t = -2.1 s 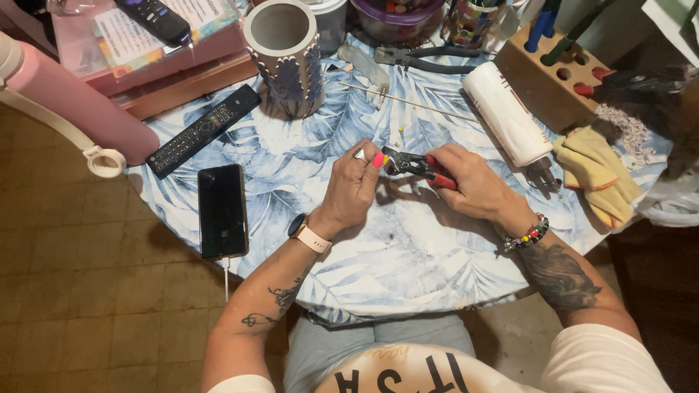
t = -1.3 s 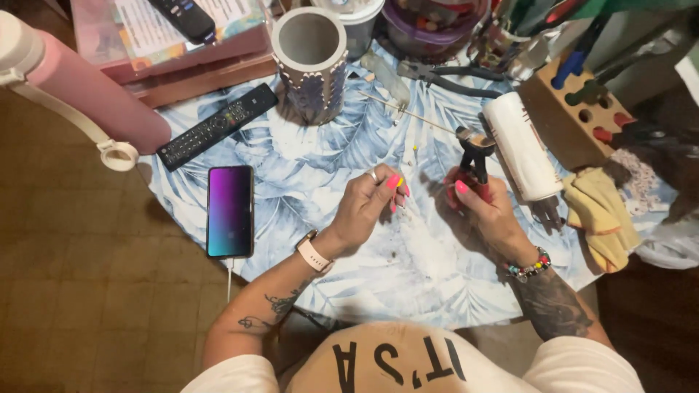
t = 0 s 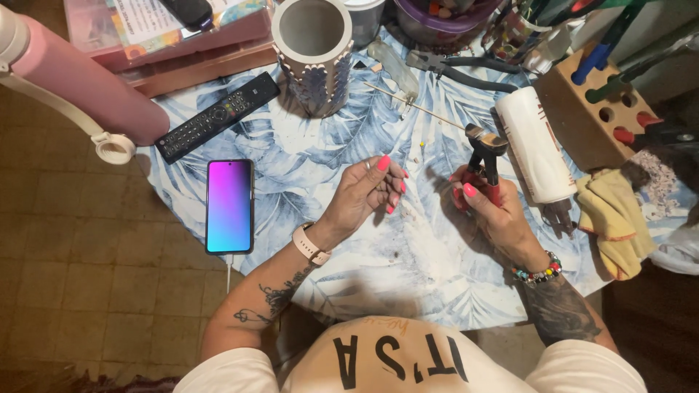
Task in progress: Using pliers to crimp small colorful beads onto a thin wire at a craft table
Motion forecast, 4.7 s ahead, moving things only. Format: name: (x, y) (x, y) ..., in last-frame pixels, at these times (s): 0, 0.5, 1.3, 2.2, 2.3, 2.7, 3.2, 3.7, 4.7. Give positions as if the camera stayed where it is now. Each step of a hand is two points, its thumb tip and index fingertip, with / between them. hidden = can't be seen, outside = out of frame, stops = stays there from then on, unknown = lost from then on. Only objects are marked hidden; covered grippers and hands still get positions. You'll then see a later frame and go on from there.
red-handled tile nippers: (485, 162) (481, 164) (480, 161) (474, 168) stops
small rounded yellow tile piece: (389, 181) (383, 185) hidden (350, 237) stops
left hand: (384, 161)/(402, 171) (359, 148)/(418, 157) (341, 252)/(366, 211) (344, 249)/(337, 241) (351, 246)/(342, 230) (329, 224)/(353, 221) (338, 230)/(350, 232) (325, 230)/(353, 230) (319, 232)/(348, 237)
right hand: (465, 188)/(453, 180) (464, 189)/(454, 179) (459, 189)/(449, 180) (450, 194)/(444, 192) (448, 193)/(443, 188) stops

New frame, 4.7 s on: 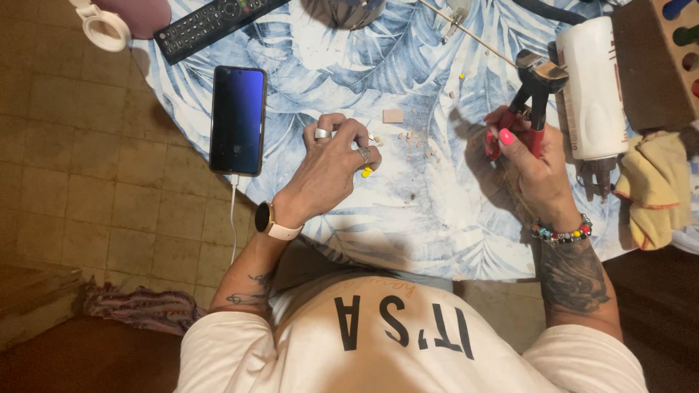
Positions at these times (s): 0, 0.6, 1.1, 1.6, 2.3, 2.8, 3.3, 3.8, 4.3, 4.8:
red-handled tile nippers: (532, 103) (529, 103) (526, 110) (496, 112) (500, 86) (487, 105) (477, 112) (475, 114) stops
yellow tile with beige back: (392, 116) (392, 116) (392, 116) (404, 119) (423, 124) (430, 112) (432, 115) (432, 116) (435, 118) (422, 112)
left hand: (338, 161)/(371, 170) (323, 139)/(350, 136) (387, 128)/(384, 112) (384, 126)/(393, 114) (422, 140)/(431, 121) (429, 116)/(426, 102) (429, 114)/(432, 108) (427, 114)/(431, 105) (430, 108)/(431, 94) (422, 91)/(451, 97)
right hand: (500, 132)/(488, 123) (497, 133)/(485, 124) (500, 140)/(488, 128) (469, 147)/(476, 148) (502, 129)/(501, 106) (501, 137)/(504, 108) (496, 142)/(499, 110) (495, 144)/(499, 110) (493, 142)/(499, 113) (494, 133)/(505, 120)

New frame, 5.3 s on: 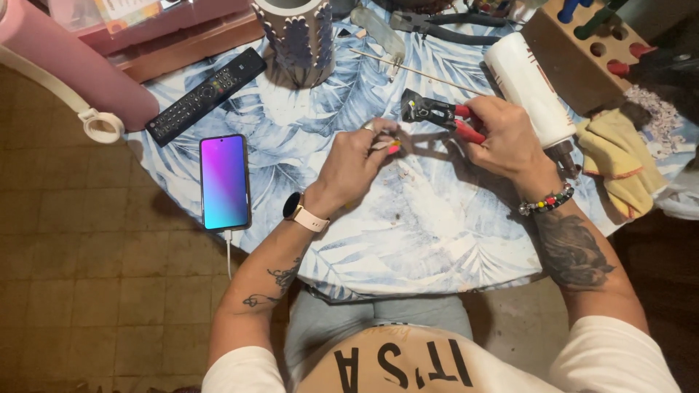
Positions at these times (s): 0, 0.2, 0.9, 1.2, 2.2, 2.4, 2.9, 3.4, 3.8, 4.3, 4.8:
red-handled tile nippers: (440, 114) (440, 113) (430, 124) (424, 127) (426, 139) (424, 139) (422, 137) (423, 138) (426, 140) stops
yellow tile with beige back: (395, 143) (384, 130) (379, 122) (383, 124) (388, 131) (387, 132) (389, 129) (392, 130) (392, 132) stops
left hand: (387, 145)/(396, 130) (379, 134)/(383, 125) (375, 120)/(382, 102) (378, 119)/(379, 102) (380, 124)/(382, 130) (383, 129)/(383, 138) (382, 122)/(385, 140) (385, 124)/(386, 144) (385, 127)/(387, 144) (387, 133)/(385, 146) (391, 135)/(389, 147)
right hand: (457, 133)/(462, 116) (459, 130)/(464, 114) (456, 145)/(452, 122) (448, 150)/(441, 122) (451, 164)/(442, 135) stops

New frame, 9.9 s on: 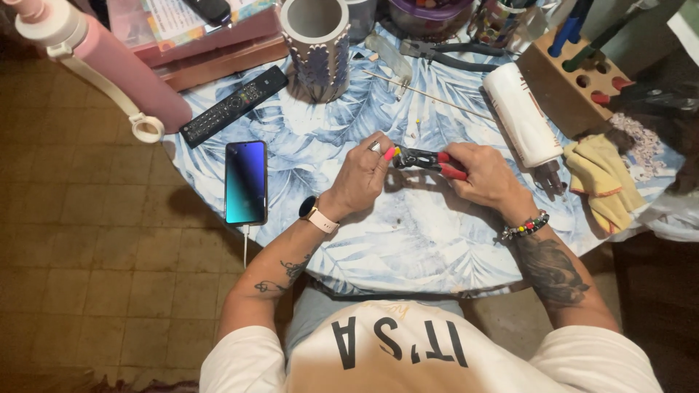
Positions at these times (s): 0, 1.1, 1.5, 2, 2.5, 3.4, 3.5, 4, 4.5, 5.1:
right hand: (446, 179)/(444, 160) (449, 177)/(443, 155) (447, 179)/(440, 150) stops

